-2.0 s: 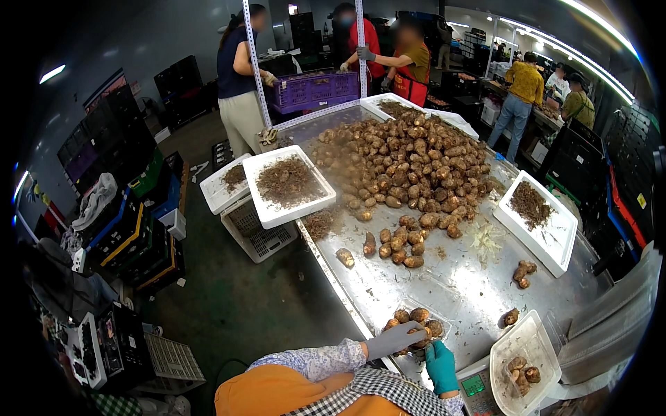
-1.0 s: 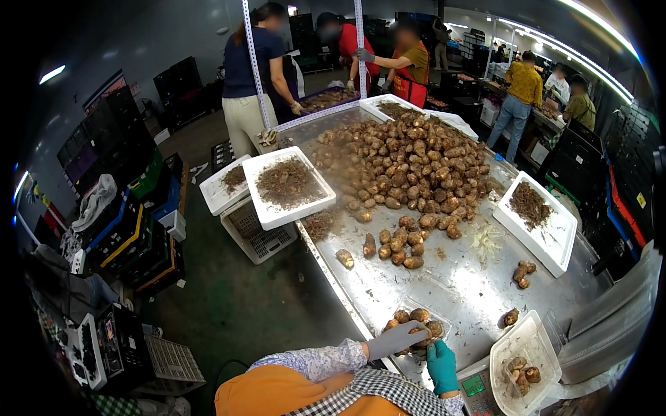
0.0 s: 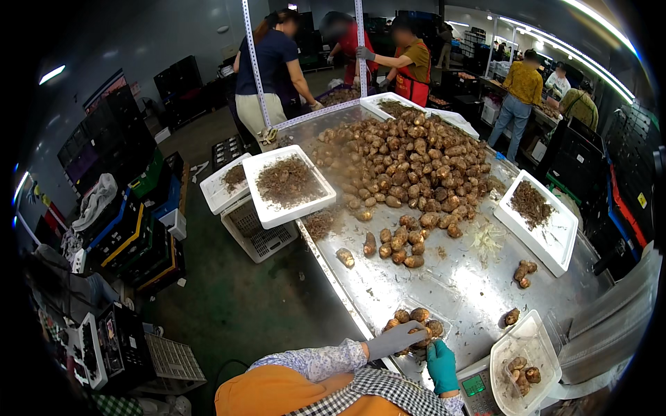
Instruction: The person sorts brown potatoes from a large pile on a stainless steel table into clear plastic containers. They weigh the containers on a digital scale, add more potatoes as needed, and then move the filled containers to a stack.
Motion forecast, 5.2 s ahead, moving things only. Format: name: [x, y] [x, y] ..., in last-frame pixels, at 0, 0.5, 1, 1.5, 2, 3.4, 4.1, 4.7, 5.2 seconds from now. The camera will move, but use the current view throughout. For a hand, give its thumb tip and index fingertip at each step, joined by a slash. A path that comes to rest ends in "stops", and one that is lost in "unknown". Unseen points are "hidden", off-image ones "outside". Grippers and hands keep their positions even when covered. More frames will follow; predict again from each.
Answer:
left hand: [416, 342]/[427, 337] [428, 335]/[428, 331] [426, 323]/[434, 323] [431, 322]/[440, 324] [427, 337]/[439, 326] [396, 301]/[397, 298] [398, 331]/[400, 318] [405, 317]/[405, 307] [442, 326]/[446, 326]
right hand: [428, 346]/[426, 348] [428, 348]/[429, 348] [434, 341]/[430, 342] [438, 341]/[441, 335] [434, 346]/[435, 345] [452, 341]/[450, 336] [427, 341]/[431, 339] [443, 345]/[446, 343] [433, 361]/[434, 366]

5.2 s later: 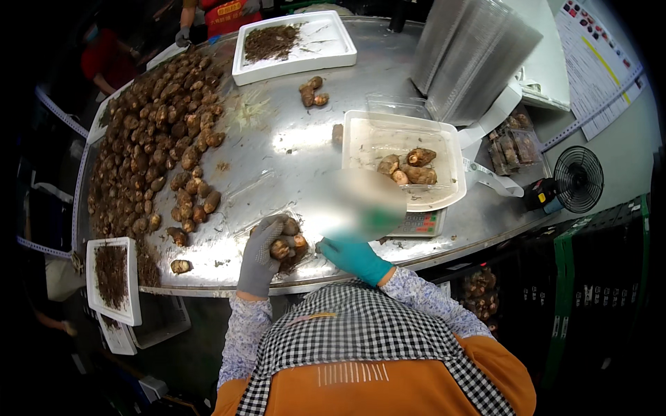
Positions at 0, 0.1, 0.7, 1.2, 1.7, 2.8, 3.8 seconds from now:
brown potato with a pale tip: [338, 133] [338, 133] [342, 136] [345, 139] [333, 109] [329, 119] hidden
round brown potato: [284, 246] [297, 232] [395, 166] hidden hidden hidden hidden
small brown potato: [307, 97] [307, 97] [307, 97] [307, 97] [307, 97] [320, 105] hidden
left hand: [279, 226]/[284, 219] [303, 223]/[305, 211] [357, 135]/[362, 123] [345, 147]/[349, 130] [336, 111]/[348, 110] [307, 96]/[338, 100] [339, 98]/[326, 82]
right hand: [319, 249]/[326, 248] [324, 250]/[330, 249] [364, 226]/[360, 229] [407, 180]/[404, 193] [386, 127]/[379, 104] [424, 130]/[413, 124] [491, 173]/[481, 165]

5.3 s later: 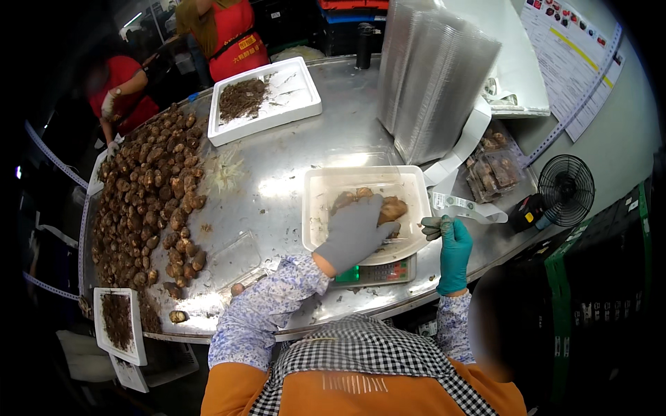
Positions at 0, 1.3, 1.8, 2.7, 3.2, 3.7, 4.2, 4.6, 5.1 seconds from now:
pale oblong potato: [179, 316] [179, 316] [179, 316] [216, 307] [221, 321] stops
small tan potato: hidden hidden hidden hidden [188, 266] [253, 267] [391, 213] stops
left hand: [392, 221]/[380, 198] [152, 310]/[153, 303] [173, 323]/[160, 311] [203, 300]/[197, 294] [173, 268]/[183, 256] [216, 281]/[231, 267] [241, 270]/[251, 261] [249, 261]/[257, 251] [376, 239]/[371, 215]
right hand: [447, 219]/[433, 223] [412, 229]/[398, 228] [273, 252]/[272, 256] [246, 288]/[248, 290] [244, 284]/[244, 282] [247, 273]/[235, 247] [401, 230]/[408, 205] [461, 235]/[458, 225] [451, 233]/[444, 224]

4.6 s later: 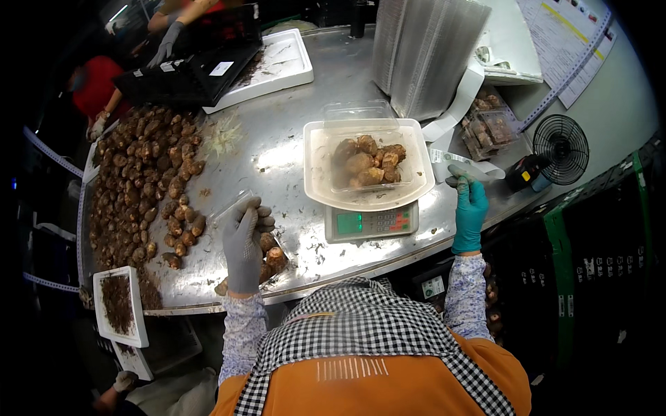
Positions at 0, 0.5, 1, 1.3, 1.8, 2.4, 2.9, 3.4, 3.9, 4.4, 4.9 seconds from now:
clear plastic clamshell container: [368, 161] [368, 161] [368, 161] [368, 161] [364, 161] [363, 166] [360, 163] [381, 151] [444, 299] [435, 290] hidden
left hand: [251, 209]/[259, 200] [378, 182]/[372, 158] [317, 158]/[315, 138] [339, 169]/[349, 164] [309, 109]/[315, 113] [324, 184]/[319, 168] [313, 157]/[302, 140] [366, 142]/[374, 134] [447, 299]/[452, 280] [399, 261]/[403, 253] [221, 264]/[210, 259]
right hand: [461, 179]/[457, 170] [451, 177]/[444, 169] [452, 165]/[443, 159] [444, 148]/[433, 143] [405, 103]/[393, 103] [411, 180]/[410, 166] [415, 178]/[412, 172] [396, 177]/[418, 168] [467, 309]/[457, 299] [450, 301]/[457, 297] [297, 251]/[297, 236]

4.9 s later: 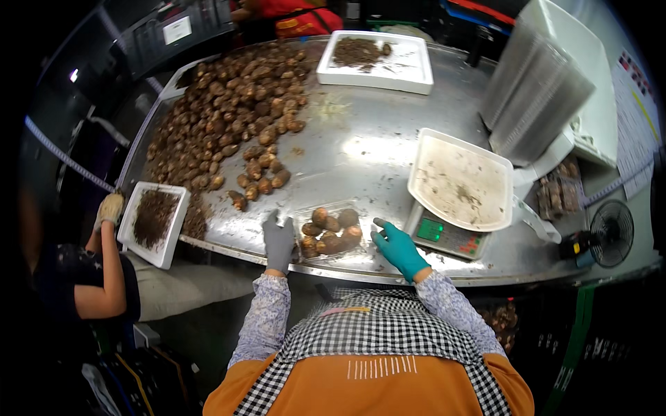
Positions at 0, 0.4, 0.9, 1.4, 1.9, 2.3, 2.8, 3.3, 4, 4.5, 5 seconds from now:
clear plastic clamshell container: [331, 232] [343, 219] [474, 191] stops
pale oblong potato: [287, 242] [287, 242] [287, 242] [290, 241] [369, 225] [381, 231] [374, 227] [330, 234] stops
plump brown potato: hidden hidden hidden hidden hidden hidden hidden [256, 188] [304, 198] [323, 212] [342, 228]
left hand: [292, 220]/[281, 212] [313, 215]/[306, 198] [449, 180]/[444, 161] [299, 242]/[293, 231] [360, 221]/[377, 219] [381, 232]/[391, 233] [369, 229]/[368, 223] [260, 198]/[250, 186] [295, 200]/[307, 184] [322, 215]/[324, 201] [329, 209]/[341, 216]
right hand: [374, 237]/[376, 224] [379, 215]/[385, 205] [507, 202]/[510, 191] [473, 191]/[473, 174] [402, 233]/[397, 227] [397, 234]/[389, 210] [382, 235]/[380, 222] [341, 232]/[337, 225] [315, 220]/[317, 180] [322, 228]/[326, 200] [342, 238]/[345, 216]

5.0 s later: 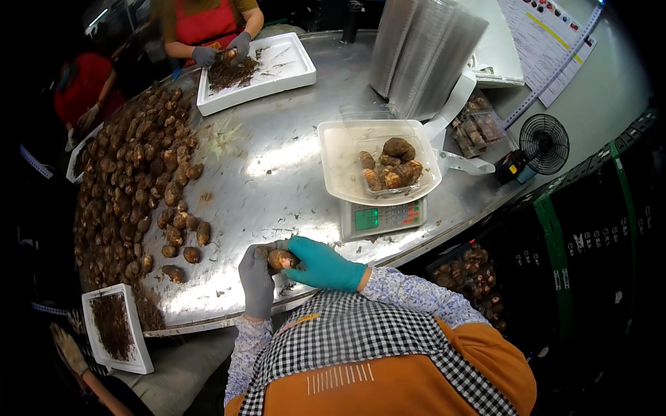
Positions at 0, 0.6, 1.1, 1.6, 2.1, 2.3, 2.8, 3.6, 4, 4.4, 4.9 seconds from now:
plump brown potato: [282, 260] [382, 157] stops
oval brown potato: hidden [261, 155] [238, 213] [238, 213] [238, 213] [238, 213] [238, 213] [238, 213] [238, 213] [238, 213] hidden
tapered brown potato: [174, 274] [174, 274] [174, 274] [174, 274] [174, 274] [174, 274] [174, 274] [199, 256] [230, 236] [259, 216] hidden
dark oval potato: hidden hidden hidden hidden [201, 206] [201, 206] [204, 199] [271, 150] stops
small reddish-brown potato: hidden hidden hidden hidden [195, 235] [195, 235] [209, 228] [272, 240] stops
round tan potato: hidden hidden hidden hidden hidden hidden hidden [191, 172] [191, 172] [193, 186] [198, 206]
left hand: [260, 248]/[275, 248] [240, 250]/[242, 242] [182, 245]/[172, 240] [219, 249]/[200, 234] [177, 218]/[155, 217] [194, 222]/[176, 213] [217, 205]/[202, 191] [202, 250]/[183, 241] [240, 189]/[222, 178] [204, 174]/[199, 166] [189, 212]/[200, 196]
right hand: [287, 270]/[279, 247] [405, 158]/[418, 141] [465, 164]/[464, 156] [456, 161]/[453, 154] [474, 168]/[470, 159] [468, 174]/[465, 166] [453, 168]/[448, 158] [466, 178]/[461, 169] [455, 167]/[450, 157] [443, 177]/[439, 164] [243, 222]/[234, 209]

